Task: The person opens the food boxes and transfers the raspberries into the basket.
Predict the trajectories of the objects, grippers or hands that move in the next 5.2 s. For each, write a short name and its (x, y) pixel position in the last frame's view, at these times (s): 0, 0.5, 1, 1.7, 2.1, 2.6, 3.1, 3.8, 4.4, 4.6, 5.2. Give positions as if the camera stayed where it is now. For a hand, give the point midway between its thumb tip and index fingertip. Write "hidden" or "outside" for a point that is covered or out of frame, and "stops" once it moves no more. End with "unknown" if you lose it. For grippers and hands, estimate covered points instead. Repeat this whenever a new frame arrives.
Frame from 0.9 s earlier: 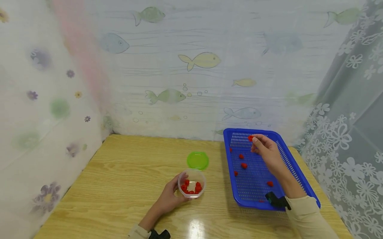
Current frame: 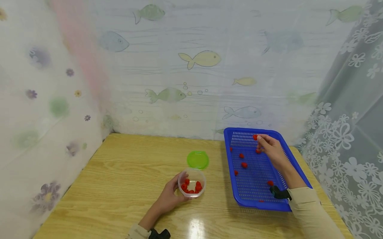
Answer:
red raspberry: (255, 137) (256, 138) (238, 168) stops
right hand: (255, 138) (255, 138) (253, 137) (227, 152) (199, 165) (188, 174) (188, 174) (187, 181) (185, 183) (187, 185) (188, 187)

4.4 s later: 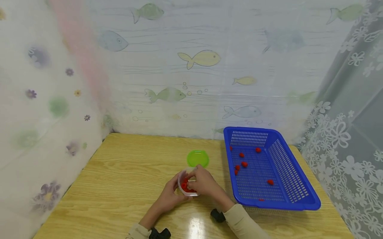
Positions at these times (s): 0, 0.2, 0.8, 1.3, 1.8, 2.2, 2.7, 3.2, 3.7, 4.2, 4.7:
red raspberry: hidden hidden hidden (189, 183) (190, 178) (191, 177) (193, 176) (193, 179) (194, 179) (202, 176) (222, 161)
right hand: (185, 182) (187, 184) (188, 186) (188, 185) (189, 181) (190, 179) (192, 178) (191, 181) (191, 181) (201, 177) (221, 163)

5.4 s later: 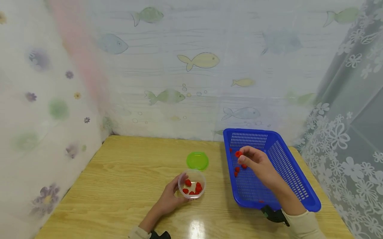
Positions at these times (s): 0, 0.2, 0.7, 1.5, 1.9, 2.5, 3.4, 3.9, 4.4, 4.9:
red raspberry: (238, 154) (244, 150) (247, 144) (245, 144) (246, 143) (232, 153) stops
right hand: (237, 157) (243, 153) (246, 147) (244, 146) (245, 144) (243, 144) (195, 168) (193, 176) (190, 184) (187, 189)

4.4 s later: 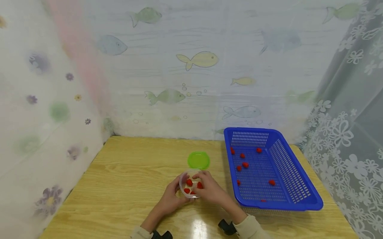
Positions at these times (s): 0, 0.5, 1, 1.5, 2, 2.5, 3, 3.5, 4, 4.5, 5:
red raspberry: (189, 183) (189, 183) (190, 181) (191, 181) (189, 184) (188, 183) (187, 179) (188, 178) (191, 172) (192, 171) (196, 168)
right hand: (191, 184) (188, 189) (189, 184) (189, 184) (188, 186) (186, 183) (187, 179) (187, 178) (190, 174) (191, 172) (195, 168)

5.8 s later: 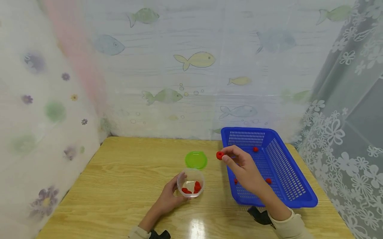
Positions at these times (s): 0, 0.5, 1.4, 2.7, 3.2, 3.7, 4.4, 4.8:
red raspberry: (220, 155) (238, 147) (251, 136) (235, 175) stops
right hand: (220, 156) (238, 148) (251, 137) (251, 137) (233, 154) (197, 184) (193, 185) (194, 188)

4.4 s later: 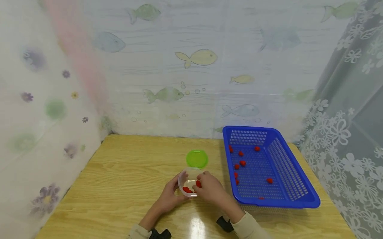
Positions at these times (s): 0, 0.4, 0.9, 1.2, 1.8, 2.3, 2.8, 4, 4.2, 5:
red raspberry: hidden hidden hidden (193, 186) (191, 182) (190, 181) (190, 179) (195, 169) (195, 168) (199, 170)
right hand: (194, 185) (195, 187) (194, 188) (194, 189) (189, 186) (188, 182) (188, 180) (192, 170) (193, 169) (196, 171)

